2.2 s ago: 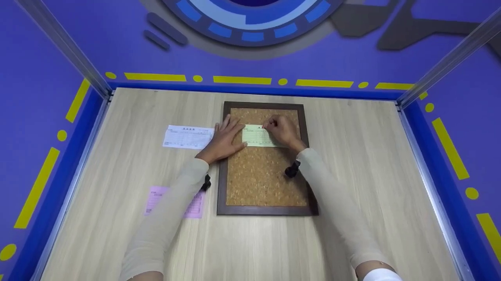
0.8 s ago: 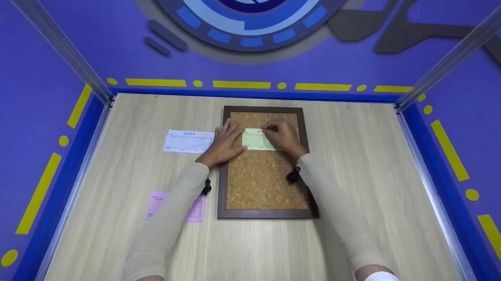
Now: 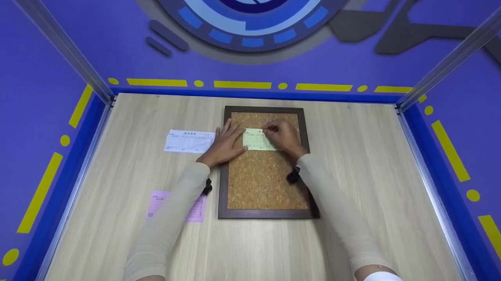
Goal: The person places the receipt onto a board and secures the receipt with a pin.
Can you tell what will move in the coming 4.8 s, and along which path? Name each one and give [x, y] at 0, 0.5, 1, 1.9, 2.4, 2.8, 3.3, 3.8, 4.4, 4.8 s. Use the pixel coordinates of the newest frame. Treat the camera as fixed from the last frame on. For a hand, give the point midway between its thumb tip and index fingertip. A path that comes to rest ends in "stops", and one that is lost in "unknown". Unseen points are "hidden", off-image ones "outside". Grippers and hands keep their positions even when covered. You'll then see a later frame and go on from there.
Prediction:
right hand: [267, 133] [267, 133] [267, 133] [287, 132] [297, 137] [299, 148] [303, 156] [308, 156] [309, 159] [309, 161]

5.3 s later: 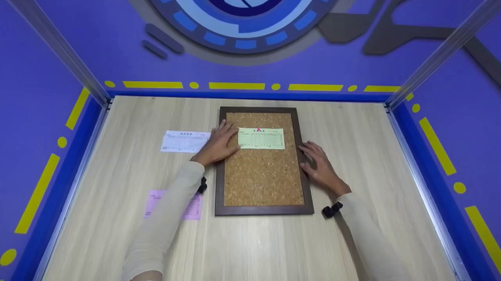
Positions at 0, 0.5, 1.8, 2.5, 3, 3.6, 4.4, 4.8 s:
left hand: [242, 140] [236, 139] [190, 141] [174, 138] [171, 137] [168, 138] [169, 135] [169, 131]

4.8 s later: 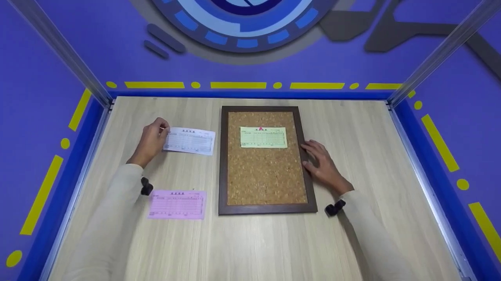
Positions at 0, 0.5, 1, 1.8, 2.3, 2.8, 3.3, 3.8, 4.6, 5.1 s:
white receipt: [190, 140] [192, 137] [194, 138] [192, 139] [190, 137] [192, 136] [199, 136] [204, 137] [209, 139] [216, 140]
left hand: [172, 131] [175, 127] [177, 129] [174, 131] [173, 129] [174, 128] [181, 128] [186, 128] [191, 130] [198, 131]

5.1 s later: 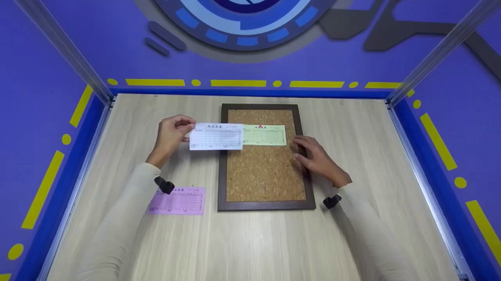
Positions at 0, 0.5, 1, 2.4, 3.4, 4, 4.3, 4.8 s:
white receipt: [216, 137] [225, 138] [233, 140] [247, 144] [260, 149] [264, 154] stops
left hand: [198, 127] [207, 128] [216, 130] [228, 135] [241, 141] [245, 145] [244, 147] [244, 149]
right hand: [296, 150] [284, 152] [275, 152] [276, 157] [287, 163] [290, 168] stops

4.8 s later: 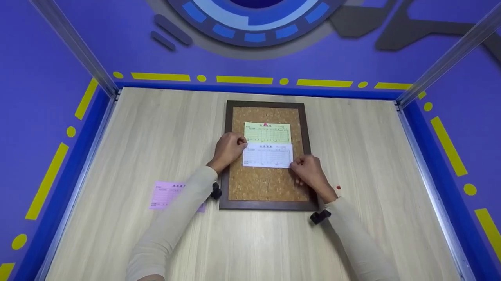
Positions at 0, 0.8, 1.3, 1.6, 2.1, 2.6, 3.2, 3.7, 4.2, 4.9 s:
left hand: [248, 147] [249, 148] [249, 149] [249, 148] [249, 150] [250, 154] [251, 155] stops
right hand: [296, 170] [296, 171] [297, 170] [297, 171] [300, 166] [314, 166] [332, 171] [336, 178] [340, 182] [341, 189]

